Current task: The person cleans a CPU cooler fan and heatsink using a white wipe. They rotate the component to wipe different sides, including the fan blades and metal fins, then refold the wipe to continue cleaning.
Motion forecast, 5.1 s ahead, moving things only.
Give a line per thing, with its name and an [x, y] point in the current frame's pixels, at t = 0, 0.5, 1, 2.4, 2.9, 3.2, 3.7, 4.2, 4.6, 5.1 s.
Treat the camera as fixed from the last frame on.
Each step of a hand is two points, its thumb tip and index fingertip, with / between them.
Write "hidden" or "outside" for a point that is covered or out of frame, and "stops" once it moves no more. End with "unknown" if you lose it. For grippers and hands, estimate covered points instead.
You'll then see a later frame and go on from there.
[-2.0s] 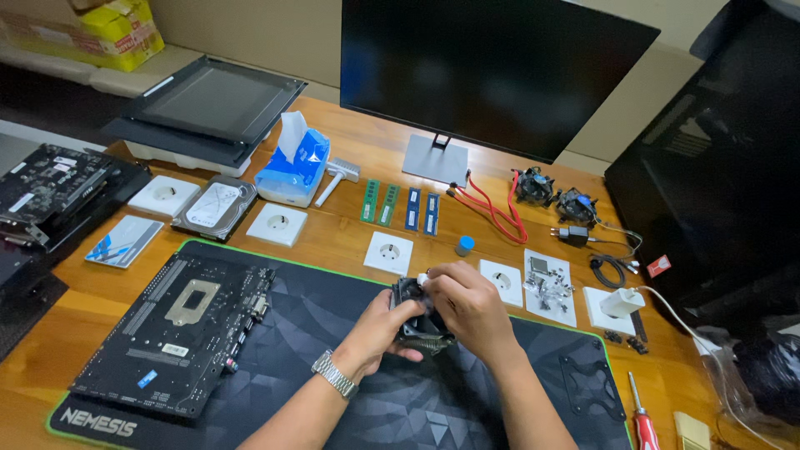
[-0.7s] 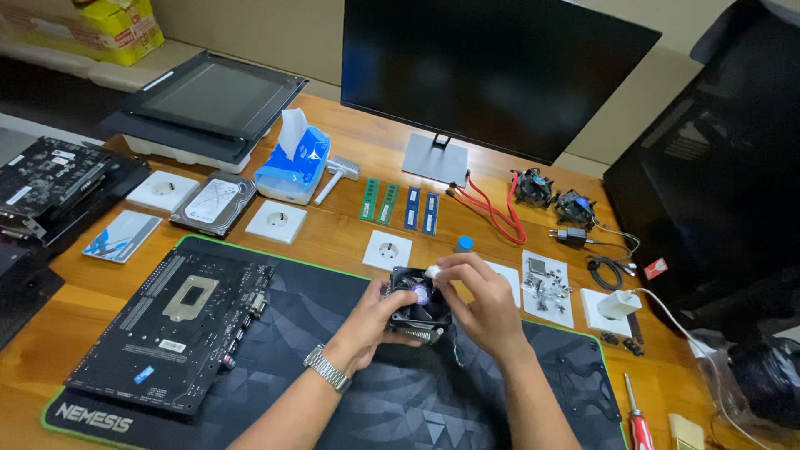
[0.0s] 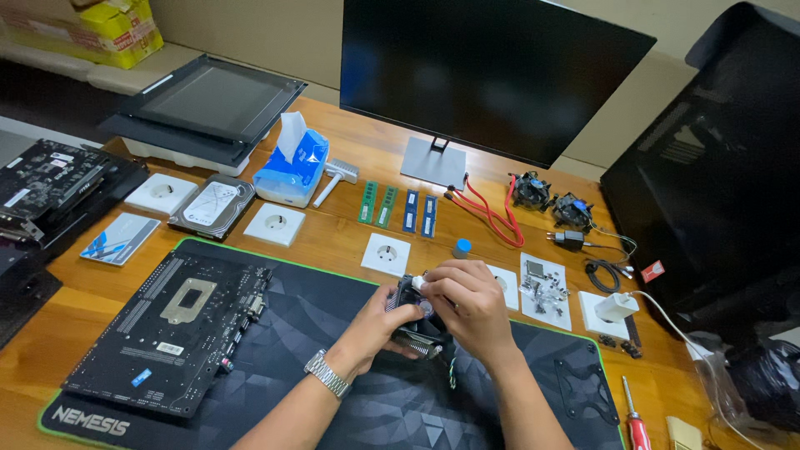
black CPU cooler fan with heatsink: [419, 319] [420, 320] [422, 320] [401, 286] [400, 298] [404, 302] stops
left hand: [428, 308]/[411, 294] [428, 309]/[417, 300] [425, 310]/[417, 298] [417, 287]/[413, 270] [422, 289]/[392, 287] [423, 294]/[395, 289] [419, 288]/[393, 285] [421, 291]/[391, 288] [418, 292]/[390, 288] [421, 298]/[395, 289]
right hand: [424, 289]/[427, 296] [425, 288]/[427, 295] [426, 286]/[428, 292] [430, 278]/[432, 278] [426, 279]/[427, 284] [426, 278]/[429, 287] [427, 278]/[430, 286] [423, 283]/[427, 293] [426, 281]/[426, 286] [432, 277]/[440, 271]

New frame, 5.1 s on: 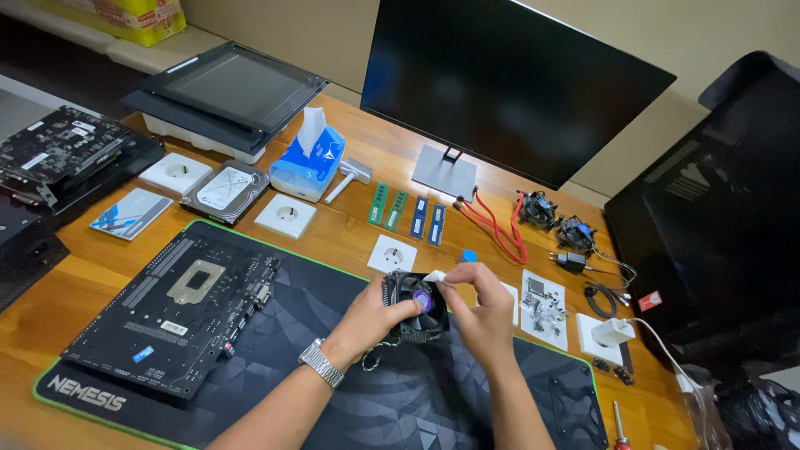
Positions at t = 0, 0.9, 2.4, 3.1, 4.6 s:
black CPU cooler fan with heatsink: [416, 306] [412, 301] [403, 279] [401, 283] [406, 291]
left hand: [432, 304]/[403, 292] [427, 304]/[403, 276] [419, 289]/[391, 264] [410, 285]/[395, 274] [413, 298]/[394, 278]
right hand: [442, 284]/[451, 279] [437, 285]/[438, 293] [433, 288]/[437, 295] [436, 283]/[442, 285] [432, 286]/[433, 288]

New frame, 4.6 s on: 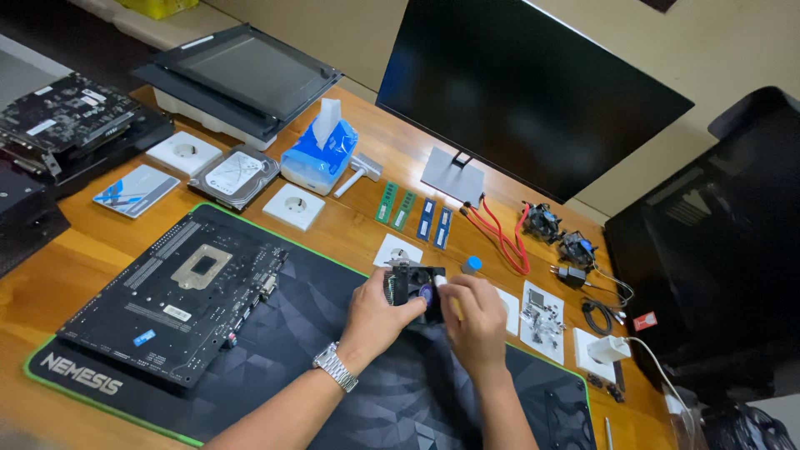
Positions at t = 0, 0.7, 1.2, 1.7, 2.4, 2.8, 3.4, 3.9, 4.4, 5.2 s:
black CPU cooler fan with heatsink: [415, 291] [418, 293] [418, 292] [419, 293] [418, 293] [422, 301] [422, 305] [421, 303] [423, 307] [425, 317]
left hand: [422, 300]/[403, 277] [426, 300]/[403, 284] [427, 299]/[404, 278] [431, 302]/[407, 286] [426, 292]/[401, 287] [438, 300]/[410, 292] [439, 300]/[422, 299] [435, 299]/[411, 294] [444, 304]/[419, 301] [442, 308]/[423, 307]

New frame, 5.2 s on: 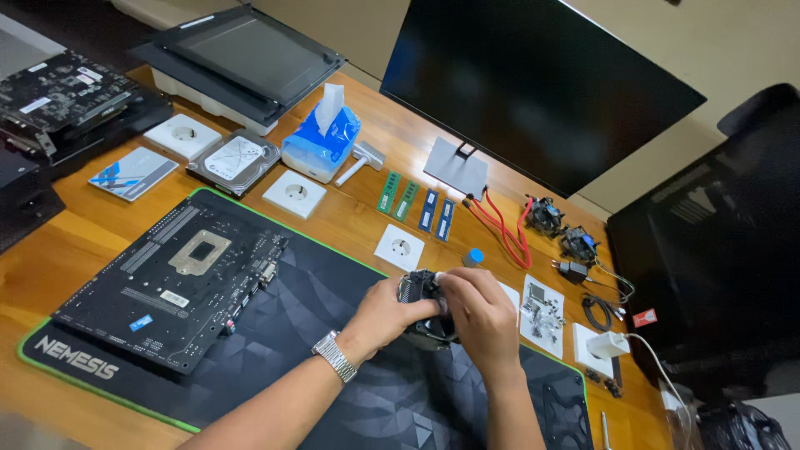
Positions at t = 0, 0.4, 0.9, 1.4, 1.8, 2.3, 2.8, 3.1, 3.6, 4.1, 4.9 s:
black CPU cooler fan with heatsink: [426, 309] [426, 308] [427, 303] [430, 275] [416, 273] [419, 280] [423, 290] [422, 280] [422, 288] stops
small folded white wipe: [439, 278] [436, 278] [442, 273] [459, 269] [445, 265] stops
left hand: [443, 300]/[424, 298] [442, 301]/[421, 296] [446, 289]/[433, 292] [460, 299]/[447, 281] [428, 281]/[408, 262] [433, 286]/[410, 273] [442, 295]/[417, 284] [436, 280]/[403, 281] [434, 282]/[404, 285] [451, 289]/[412, 295] [448, 292]/[411, 292]
right hand: [446, 283]/[435, 281] [447, 281]/[436, 282] [450, 279]/[443, 276] [467, 275]/[466, 269] [447, 273]/[448, 269] [446, 278]/[445, 277] [450, 275]/[450, 272] [458, 276]/[452, 281] [457, 276]/[448, 279] stops

